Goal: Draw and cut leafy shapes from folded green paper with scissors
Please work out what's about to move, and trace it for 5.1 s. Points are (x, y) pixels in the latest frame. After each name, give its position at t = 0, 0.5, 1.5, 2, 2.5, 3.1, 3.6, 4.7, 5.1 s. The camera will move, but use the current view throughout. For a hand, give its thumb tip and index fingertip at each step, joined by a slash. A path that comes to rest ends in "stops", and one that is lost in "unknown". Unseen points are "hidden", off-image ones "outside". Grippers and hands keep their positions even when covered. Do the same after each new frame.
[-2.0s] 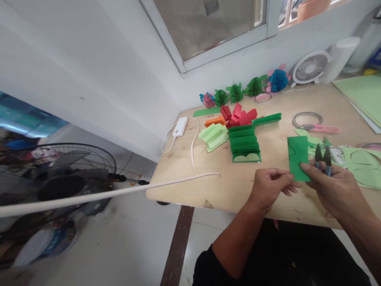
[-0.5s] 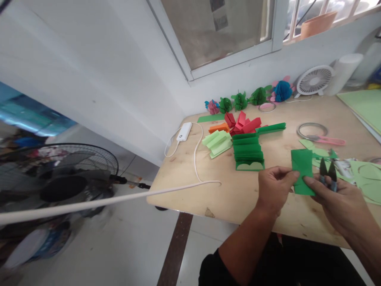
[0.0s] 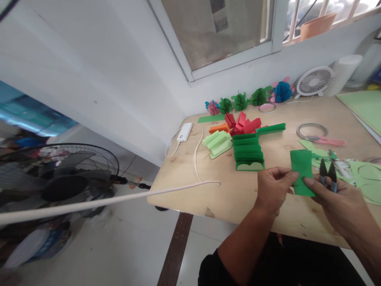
small folded green paper with drawn curves: (302, 172) (306, 180) (314, 194) (316, 195) (316, 196) (315, 195) (313, 192) (297, 169) (296, 168)
blue-handled scissors with dark blades: (328, 176) (333, 170) (338, 170) (340, 171) (343, 171) (340, 171) (336, 170) (330, 179) (331, 180)
left hand: (304, 170)/(301, 176) (307, 175)/(301, 185) (321, 190)/(306, 196) (319, 192)/(307, 198) (318, 191)/(307, 198) (321, 189)/(307, 197) (321, 189)/(306, 195) (298, 168)/(293, 176) (298, 165)/(291, 172)
right hand: (301, 182)/(315, 183) (307, 172)/(314, 174) (305, 179)/(334, 182) unknown

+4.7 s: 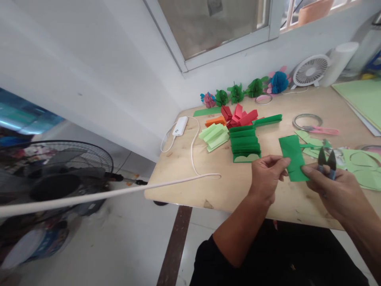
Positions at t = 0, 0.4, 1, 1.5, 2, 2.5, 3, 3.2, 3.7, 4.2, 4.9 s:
small folded green paper with drawn curves: (293, 158) (293, 157) (292, 158) (289, 171) (292, 177) (287, 176) (272, 177) (269, 179) (287, 182) (284, 181) (283, 181)
blue-handled scissors with dark blades: (327, 164) (328, 165) (329, 165) outside outside outside outside outside hidden hidden hidden
left hand: (294, 156)/(289, 165) (295, 153)/(287, 161) (292, 156)/(287, 164) (288, 169)/(282, 177) (293, 173)/(285, 183) (287, 172)/(280, 182) (274, 173)/(267, 181) (270, 174)/(264, 182) (285, 180)/(282, 185) (282, 182)/(283, 184) (280, 182)/(281, 187)
right hand: (301, 165)/(322, 178) (296, 171)/(324, 177) (296, 169)/(318, 180) (362, 163)/(365, 164) unknown

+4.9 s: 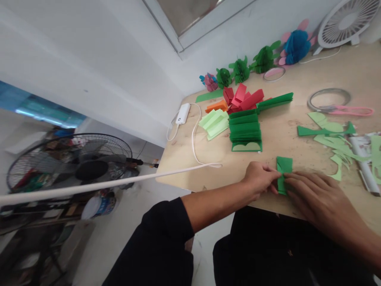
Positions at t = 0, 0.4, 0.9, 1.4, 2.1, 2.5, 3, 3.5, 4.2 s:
left hand: (282, 175)/(280, 181) (276, 186)/(278, 180) (280, 198)/(280, 182) (280, 199)/(279, 184) (283, 189)/(284, 176) stops

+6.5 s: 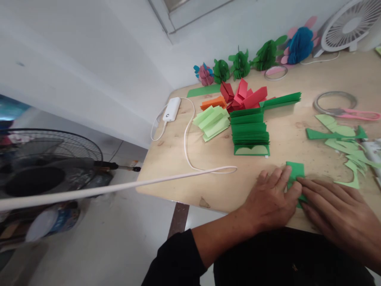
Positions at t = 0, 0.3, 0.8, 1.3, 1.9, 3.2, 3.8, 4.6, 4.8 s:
left hand: (297, 200)/(294, 184) (297, 200)/(294, 183) (296, 199)/(295, 180) (301, 209)/(297, 186) (302, 211)/(297, 187) (287, 194)/(295, 182) (286, 192)/(293, 183) (287, 195)/(294, 183) (287, 195)/(293, 182)

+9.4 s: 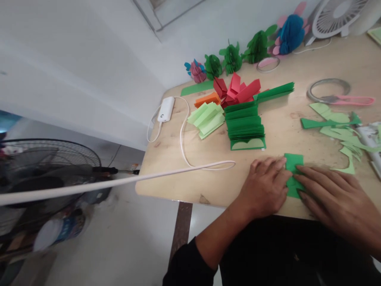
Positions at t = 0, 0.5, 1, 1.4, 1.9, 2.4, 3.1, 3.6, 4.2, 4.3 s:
left hand: (287, 187)/(288, 174) (287, 187)/(289, 174) (287, 189)/(288, 175) (289, 188)/(288, 175) (288, 189)/(289, 174) (288, 189)/(289, 174) (282, 183)/(285, 170) (288, 177)/(287, 170) stops

